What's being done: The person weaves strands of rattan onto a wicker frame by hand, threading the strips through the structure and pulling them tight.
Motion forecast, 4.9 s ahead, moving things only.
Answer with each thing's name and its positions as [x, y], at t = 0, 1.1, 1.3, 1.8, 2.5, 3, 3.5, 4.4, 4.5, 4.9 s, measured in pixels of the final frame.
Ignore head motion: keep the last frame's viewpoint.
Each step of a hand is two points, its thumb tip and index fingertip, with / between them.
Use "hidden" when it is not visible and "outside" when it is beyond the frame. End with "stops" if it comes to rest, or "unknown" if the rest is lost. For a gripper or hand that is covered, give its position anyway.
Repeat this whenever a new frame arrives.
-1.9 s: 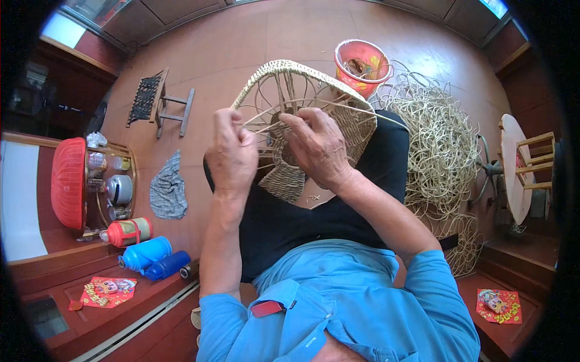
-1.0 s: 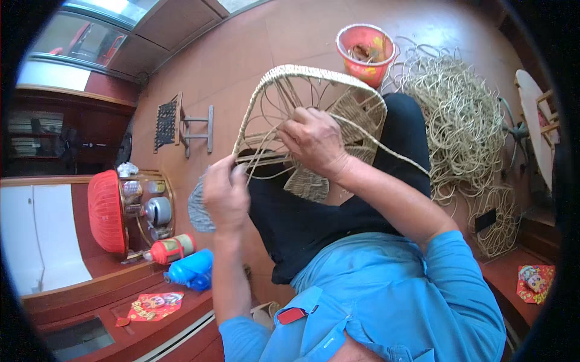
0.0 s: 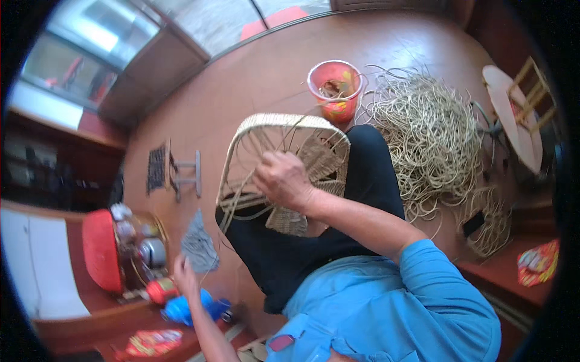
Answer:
long rattan strand: [232, 208] [220, 249] [224, 258] [258, 213] [273, 109] [235, 134] [264, 143] [352, 141] [354, 140] [368, 136]
left hand: [187, 262]/[184, 258] [166, 289]/[165, 290] [195, 265]/[195, 263] [243, 221]/[244, 216] [271, 163]/[269, 161] [275, 165]/[274, 160] [280, 166]/[278, 157] [299, 153]/[299, 149] [298, 153]/[298, 150] [294, 152]/[293, 149]
right hand: [256, 179]/[264, 178] [256, 169]/[231, 147] [256, 168]/[228, 145] [252, 169]/[240, 142] [301, 106]/[296, 92] [290, 154]/[275, 121] [292, 152]/[286, 125] [462, 131]/[463, 117] [400, 132]/[398, 120] [318, 142]/[315, 139]

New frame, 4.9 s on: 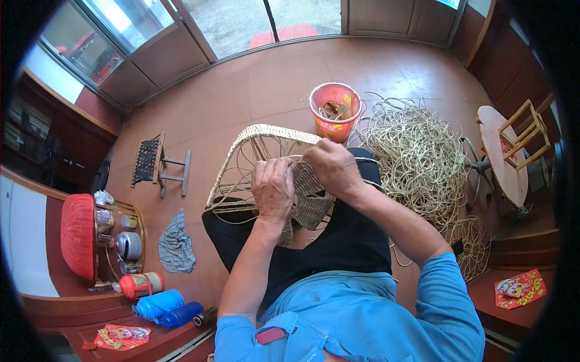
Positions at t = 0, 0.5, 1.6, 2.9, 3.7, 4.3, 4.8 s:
long rattan strand: [362, 159] [415, 173] [272, 151] [223, 184] [228, 207] [202, 205] [213, 265]
left hand: [290, 165]/[290, 162] [290, 158]/[288, 151] [247, 159]/[249, 154] [181, 212]/[174, 204] [191, 240]/[184, 229] [161, 238]/[161, 241] [163, 332]/[170, 338]
right hand: [315, 158]/[312, 155] [492, 185]/[489, 186] [282, 191]/[272, 167] [265, 178]/[261, 171] [252, 184]/[256, 181] [249, 182]/[245, 166] [244, 180]/[222, 155]

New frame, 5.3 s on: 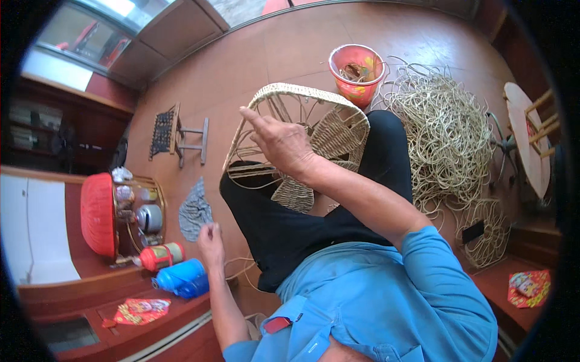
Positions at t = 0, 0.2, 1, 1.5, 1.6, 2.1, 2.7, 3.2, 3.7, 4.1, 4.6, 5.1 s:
long rattan strand: [237, 261] [243, 185] [294, 89] [254, 81] [255, 82] [291, 104] [407, 126] [430, 167] [407, 161] [389, 136] [310, 117] [277, 121]
left hand: [216, 226]/[217, 231] [230, 193]/[230, 195] [284, 135]/[283, 129] [290, 131]/[287, 129] [290, 133]/[287, 129] [300, 129]/[299, 122] [312, 124]/[312, 121] [310, 123]/[310, 120] [310, 118]/[306, 117] [309, 112]/[301, 102] [281, 126]/[278, 122] [257, 122]/[254, 118]
right hand: [257, 136]/[246, 109] [256, 134]/[252, 112] [334, 74]/[333, 67] [309, 123]/[300, 94] [302, 122]/[291, 86] [323, 114]/[316, 89] [536, 163]/[533, 161] [538, 262]/[535, 263] [528, 258]/[524, 264] [479, 183]/[484, 173] [347, 138]/[340, 124] [302, 148]/[289, 127]

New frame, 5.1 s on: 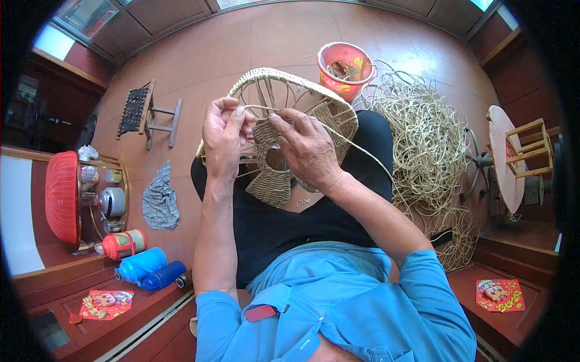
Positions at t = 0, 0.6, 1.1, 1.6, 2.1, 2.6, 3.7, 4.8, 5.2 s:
long rattan strand: [263, 108] [353, 145] [350, 148] [228, 132] [171, 178] [182, 188] [181, 175] [194, 195] [347, 146]
left hand: [241, 106]/[239, 101] [257, 92]/[255, 87] [264, 104]/[256, 96] [192, 148]/[185, 138] [103, 252]/[103, 254] [138, 283]/[129, 281] [111, 253]/[116, 259] [263, 129]/[258, 115] [290, 164]/[283, 161]
right hand: [285, 140]/[276, 115] [276, 143]/[272, 113] [276, 140]/[274, 115] [262, 131]/[260, 122] [248, 129]/[243, 105] [248, 125]/[237, 95] [245, 126]/[222, 97] [268, 110]/[271, 87] [471, 119]/[470, 115]

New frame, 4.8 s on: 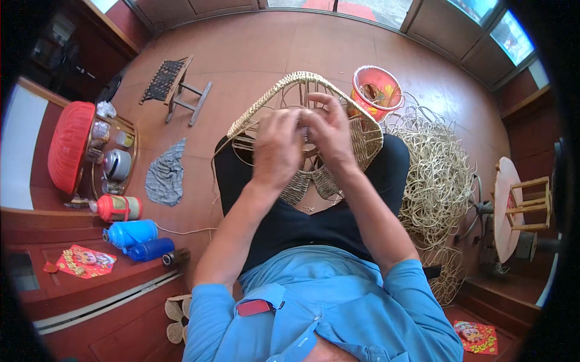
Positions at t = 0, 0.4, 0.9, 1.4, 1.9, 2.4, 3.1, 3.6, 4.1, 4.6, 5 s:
long rattan strand: [216, 172] [365, 164] [352, 213] [275, 192] [227, 198] [175, 261] [301, 246] [313, 241] stops
left hand: [299, 127]/[298, 113] [315, 165]/[309, 162] [246, 164]/[238, 163] [172, 160]/[166, 162] [142, 173]/[138, 174] [99, 233]/[94, 232] [224, 176]/[223, 170] [283, 131]/[286, 122] [306, 115]/[305, 112] [308, 121]/[308, 116] [307, 122]/[307, 117]
right hand: [307, 111]/[313, 92] [481, 165]/[481, 162] [477, 261]/[475, 262] [365, 151]/[371, 139] [277, 123]/[285, 118] [276, 119]/[277, 97] [276, 117]/[287, 80] [321, 118]/[319, 111] [355, 92]/[357, 82] [326, 122]/[330, 84] [322, 115]/[335, 77]

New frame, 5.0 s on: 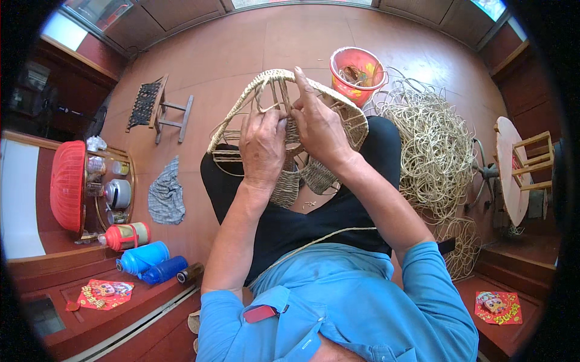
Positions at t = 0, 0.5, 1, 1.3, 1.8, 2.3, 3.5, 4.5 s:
long rattan strand: [313, 242] [356, 106] [412, 146] [429, 162] [410, 168] [387, 141] [377, 121] [255, 117]
left hand: [283, 121]/[282, 116] [310, 115]/[309, 112] [314, 114]/[311, 112] [312, 112]/[310, 111] [311, 104]/[307, 97] [308, 101]/[303, 94] [262, 76]/[264, 69] [235, 129]/[231, 118]
right hand: [298, 111]/[302, 69] [411, 104]/[409, 85] [523, 201]/[522, 205] [527, 242]/[524, 242] [507, 259]/[504, 261] [450, 165]/[460, 149] [290, 144]/[285, 113] [281, 131]/[276, 118]

